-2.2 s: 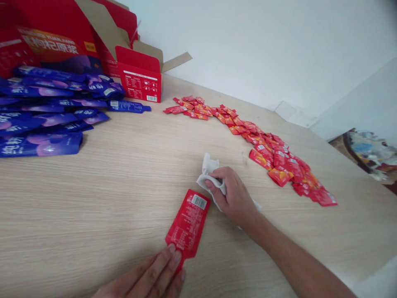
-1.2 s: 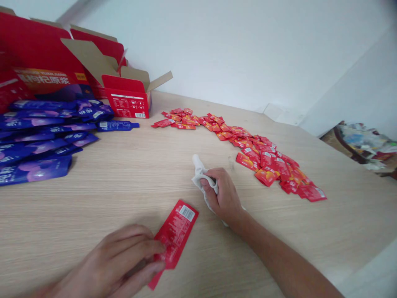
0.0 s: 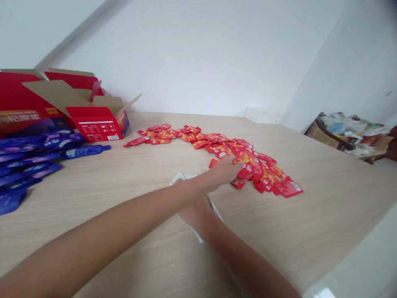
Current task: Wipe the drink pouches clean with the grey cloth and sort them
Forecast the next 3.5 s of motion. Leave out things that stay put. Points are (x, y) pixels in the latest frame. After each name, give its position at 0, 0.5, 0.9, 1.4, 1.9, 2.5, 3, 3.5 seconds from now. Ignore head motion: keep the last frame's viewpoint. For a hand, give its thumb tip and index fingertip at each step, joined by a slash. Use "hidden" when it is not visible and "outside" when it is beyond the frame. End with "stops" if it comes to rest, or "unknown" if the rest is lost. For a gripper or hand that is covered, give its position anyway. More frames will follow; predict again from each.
grey cloth: (185, 182) (180, 187) (176, 192) (185, 190) (185, 188) (186, 188) (175, 192) (173, 199)
red drink pouch: hidden hidden hidden hidden hidden (191, 139) (165, 162) (93, 261)
left hand: (250, 165)/(246, 167) (219, 176)/(217, 173) (192, 161)/(191, 154) (203, 150)/(200, 144) (203, 149)/(200, 144) (204, 147)/(201, 142) (163, 163)/(163, 164) (72, 279)/(86, 241)

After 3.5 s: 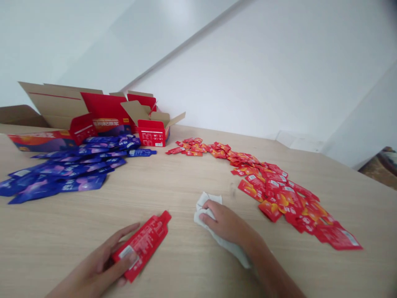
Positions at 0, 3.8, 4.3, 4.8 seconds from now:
grey cloth: (207, 210) (170, 220) (156, 250) (198, 203)
right hand: (203, 216)/(202, 213) (165, 242)/(165, 238) (148, 282)/(147, 276) (197, 200)/(200, 197)

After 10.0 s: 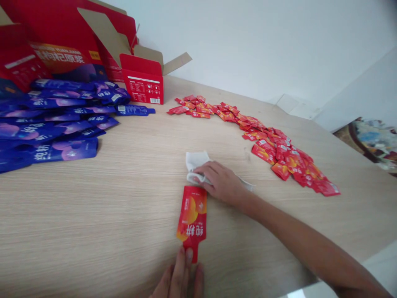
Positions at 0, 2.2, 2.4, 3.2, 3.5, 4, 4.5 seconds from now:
grey cloth: (198, 168) (233, 166) (224, 181) (226, 174) (227, 171) (223, 172) (221, 173)
right hand: (198, 184)/(195, 178) (227, 176)/(223, 171) (225, 177)/(220, 170) unknown

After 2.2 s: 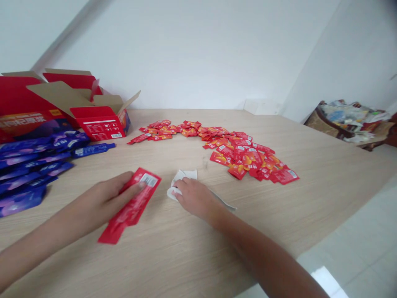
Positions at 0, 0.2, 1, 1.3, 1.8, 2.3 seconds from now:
grey cloth: (182, 181) (172, 199) (175, 191) (176, 188) (175, 190) (174, 191)

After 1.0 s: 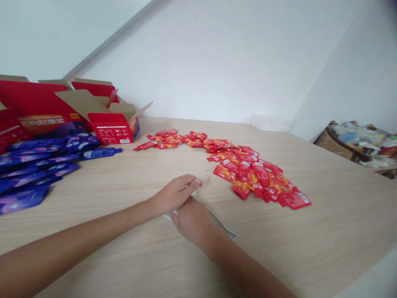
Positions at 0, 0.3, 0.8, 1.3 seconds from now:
left hand: (203, 182)/(202, 186) (183, 175)/(180, 173) (174, 151)/(171, 145) (172, 152)/(169, 147)

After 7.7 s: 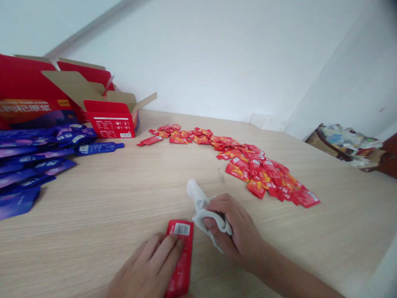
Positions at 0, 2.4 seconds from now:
grey cloth: (203, 210) (200, 222)
red drink pouch: (180, 257) (327, 172)
left hand: (188, 296)/(186, 242) (203, 177)/(200, 174)
right hand: (208, 225)/(205, 215) (191, 263)/(196, 248)

